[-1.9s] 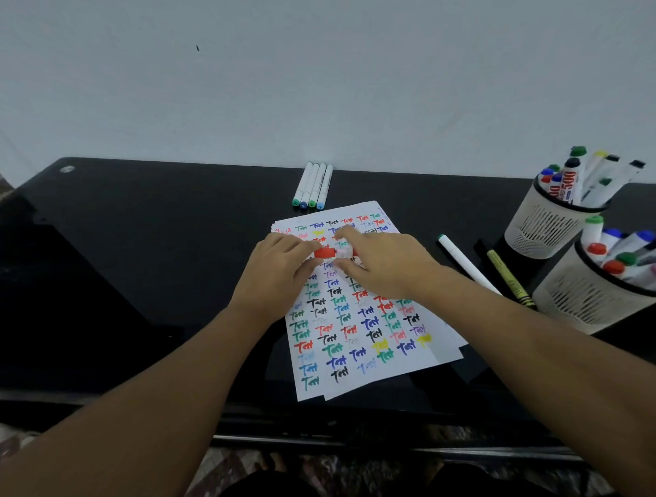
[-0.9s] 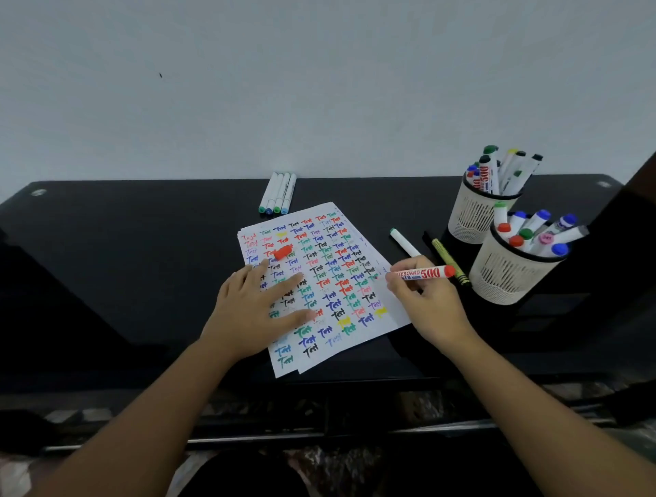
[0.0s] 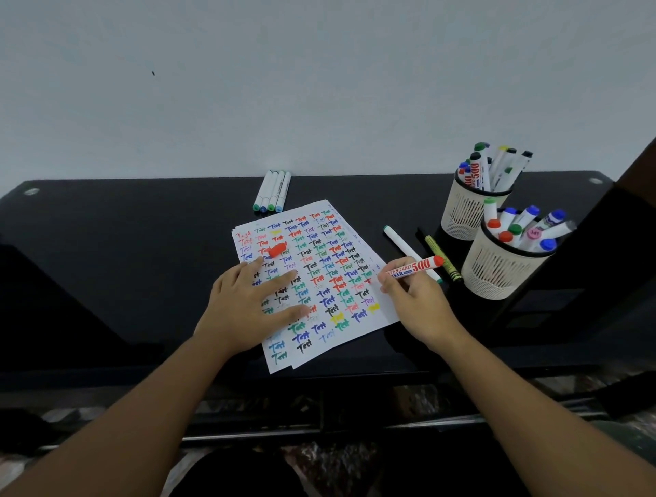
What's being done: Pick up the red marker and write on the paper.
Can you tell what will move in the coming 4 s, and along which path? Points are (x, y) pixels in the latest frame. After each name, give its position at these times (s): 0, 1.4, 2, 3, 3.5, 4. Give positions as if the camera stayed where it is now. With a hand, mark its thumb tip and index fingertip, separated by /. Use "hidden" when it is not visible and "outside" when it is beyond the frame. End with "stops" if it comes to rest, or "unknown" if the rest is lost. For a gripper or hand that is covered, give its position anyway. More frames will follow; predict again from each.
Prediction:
red marker: (412, 268) (416, 266) (379, 262) (337, 257) (326, 260) (346, 258)
red marker cap: (277, 249) (277, 249) (277, 248) (298, 256) (302, 254) (332, 244)
left hand: (303, 307)/(292, 271) (303, 306)/(291, 270) (284, 252)/(264, 234) (296, 260)/(299, 246) (301, 263)/(290, 216) (302, 261)/(288, 237)
right hand: (382, 274)/(382, 278) (388, 270)/(389, 276) (387, 274)/(369, 232) (329, 254)/(319, 244) (320, 260)/(303, 232) (335, 260)/(321, 238)

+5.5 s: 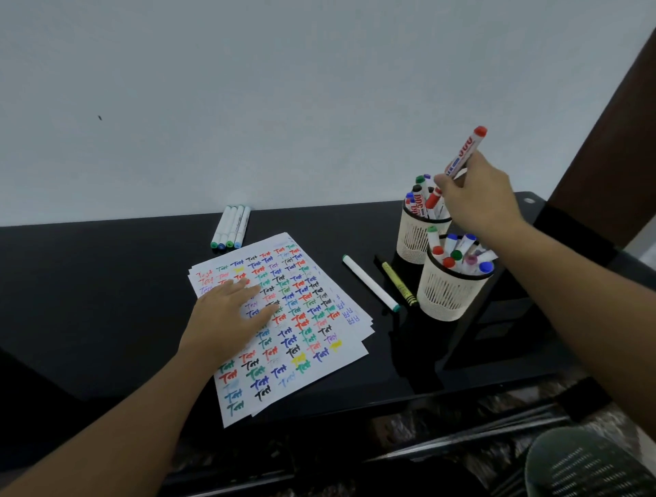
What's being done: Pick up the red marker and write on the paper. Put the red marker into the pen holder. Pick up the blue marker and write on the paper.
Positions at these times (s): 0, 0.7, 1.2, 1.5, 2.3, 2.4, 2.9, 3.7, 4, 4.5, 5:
red marker: (460, 162) (452, 190) (443, 199) (434, 210) stops
white marker with light blue ends: (242, 226) (242, 226) (242, 226) (242, 226) (242, 226) (242, 226) (239, 223) (269, 237) (267, 264) (258, 280) (318, 283)
white cap with light blue tip: (238, 242) (238, 242) (238, 242) (238, 242) (238, 242) (238, 242) (237, 242) (229, 236) (231, 266) (232, 284) (229, 289)
left hand: (276, 305)/(258, 282) (276, 306)/(257, 283) (276, 306)/(257, 283) (276, 306)/(257, 284) (231, 295)/(213, 278) (230, 293)/(213, 277) (228, 288)/(212, 275) (223, 285)/(207, 269) (220, 284)/(206, 261) (222, 291)/(223, 278) (232, 297)/(215, 258)
right hand: (439, 172)/(451, 169) (440, 200)/(450, 212) (433, 199)/(445, 204) (426, 204)/(450, 188) (277, 269)/(276, 260) (273, 264)/(270, 256) (254, 246)/(230, 234) (234, 237)/(229, 227) (238, 265)/(230, 254) (240, 286)/(247, 273) (319, 290)/(313, 271)

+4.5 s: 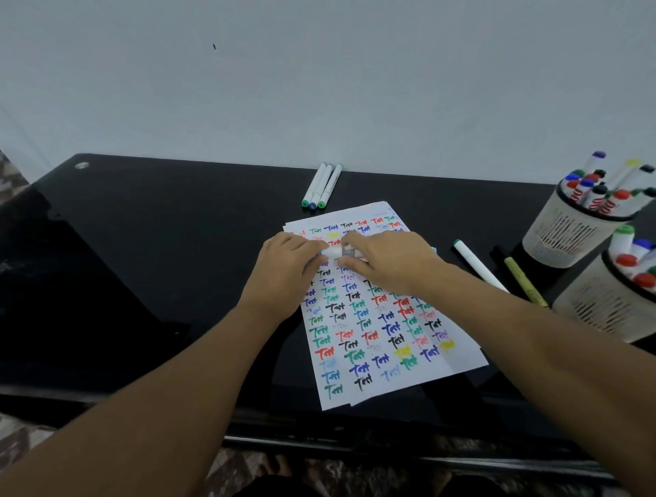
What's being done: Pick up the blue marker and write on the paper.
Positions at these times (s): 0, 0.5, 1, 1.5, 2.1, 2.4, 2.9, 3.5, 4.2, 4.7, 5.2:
white marker with light blue ends: (359, 252) (435, 270) (512, 309) (522, 313) (515, 312) (521, 313) (520, 312) (525, 312) (475, 313) (412, 272) (396, 276)
white cap with light blue tip: (332, 251) (328, 256) (332, 259) (332, 259) (332, 259) (332, 259) (332, 259) (332, 259) (311, 257) (328, 263) (343, 268)
left hand: (320, 257)/(321, 243) (330, 265)/(316, 220) (368, 320)/(352, 278) (371, 323)/(351, 279) (371, 323)/(351, 278) (372, 323)/(350, 277) (370, 322)/(349, 277) (372, 323)/(350, 277) (333, 272)/(308, 248) (325, 264)/(326, 254) (333, 273)/(340, 258)
right hand: (341, 256)/(347, 242) (434, 278)/(434, 256) (467, 302)/(460, 303) (475, 307)/(472, 314) (469, 309)/(466, 315) (475, 307)/(472, 316) (473, 306)/(472, 313) (478, 307)/(479, 316) (482, 323)/(467, 271) (406, 275)/(404, 260) (389, 275)/(376, 261)

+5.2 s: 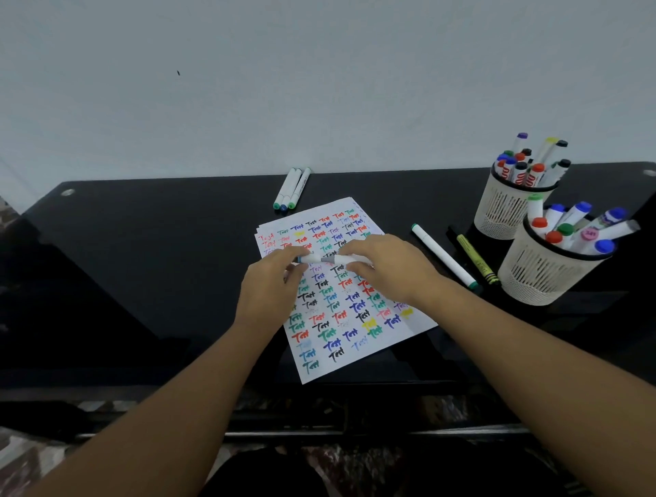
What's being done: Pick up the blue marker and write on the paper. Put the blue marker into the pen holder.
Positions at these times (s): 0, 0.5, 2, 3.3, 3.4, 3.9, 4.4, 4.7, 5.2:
white marker with light blue ends: (356, 260) (351, 264) (375, 264) (643, 149) (630, 157) (579, 181) (550, 208) (544, 208) (534, 207)
white cap with light blue tip: (309, 258) (320, 260) (361, 251) (578, 207) (576, 213) hidden hidden hidden hidden
left hand: (300, 264)/(305, 250) (306, 266)/(309, 247) (333, 280)/(308, 253) (330, 281)/(309, 257) (330, 282)/(308, 258) (329, 280)/(307, 257) (330, 279)/(308, 257) (330, 279)/(308, 259) (299, 260)/(285, 241)
right hand: (348, 260)/(338, 249) (342, 266)/(328, 235) (368, 264)/(344, 240) (601, 161)/(614, 164) (597, 169)/(618, 160) (578, 171)/(586, 174) (564, 187)/(556, 185) (546, 169)/(534, 170) (355, 241)/(343, 226)

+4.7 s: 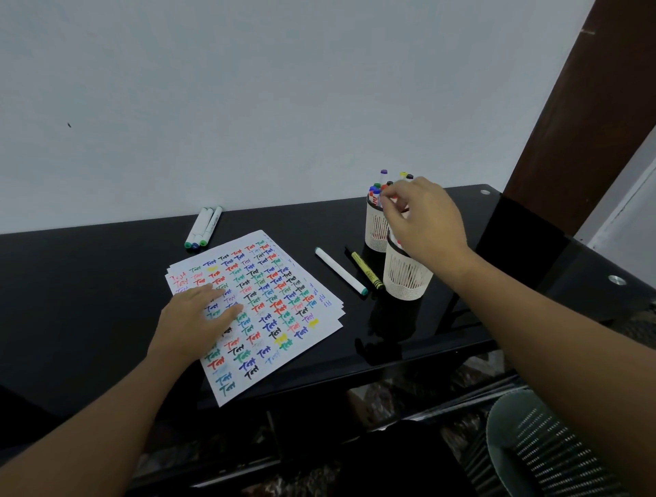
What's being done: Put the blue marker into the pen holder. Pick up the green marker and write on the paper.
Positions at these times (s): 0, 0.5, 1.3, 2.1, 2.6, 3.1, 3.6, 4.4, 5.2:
white marker with green ends: (211, 226) (211, 226) (208, 225) (248, 253) (251, 273) (281, 278) (324, 263) (351, 286) (353, 285)
white cap with green tip: (204, 241) (204, 241) (205, 240) (220, 254) (212, 284) stops
left hand: (241, 306)/(221, 291) (210, 292)/(196, 277) (205, 288)/(193, 274) (204, 288)/(192, 274) (203, 292)/(204, 279) (203, 296)/(201, 285) (253, 318)/(233, 282) (254, 318)/(236, 294) (254, 318)/(236, 294)
right hand: (386, 198)/(381, 199) (259, 268)/(249, 256) (221, 238)/(201, 235) (227, 256)/(227, 252) (213, 287)/(216, 281) (274, 264)/(255, 275) (306, 266)/(297, 273) (325, 295)/(323, 297) (328, 294)/(326, 297)

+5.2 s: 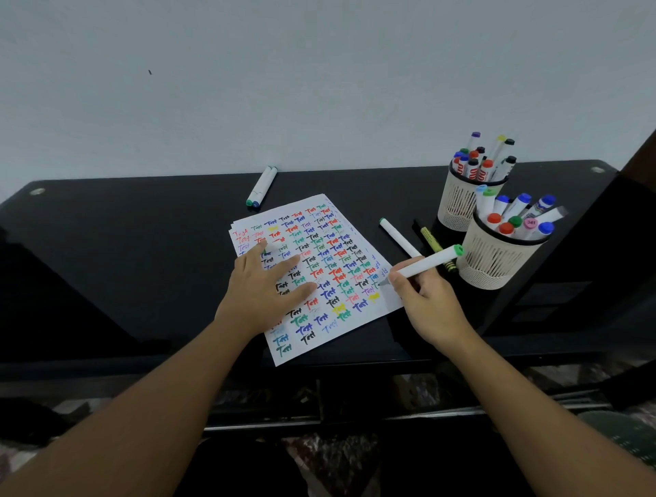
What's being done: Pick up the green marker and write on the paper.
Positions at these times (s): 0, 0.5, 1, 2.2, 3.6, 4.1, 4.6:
white marker with green ends: (424, 263) (424, 264) (424, 264) (399, 273) (318, 258) (319, 249) (331, 248)
white cap with green tip: (272, 246) (272, 246) (272, 246) (280, 256) (292, 252) (297, 238) (318, 234)
left hand: (312, 285)/(295, 258) (312, 285)/(295, 258) (311, 285)/(294, 257) (271, 257)/(276, 248) (286, 264)/(285, 236) (286, 261)/(280, 219) (294, 266)/(284, 246)
right hand: (394, 270)/(391, 272) (394, 270)/(392, 272) (396, 270)/(394, 272) (393, 251)/(386, 228) (310, 256)/(298, 228) (312, 250)/(300, 219) (317, 247)/(308, 225)

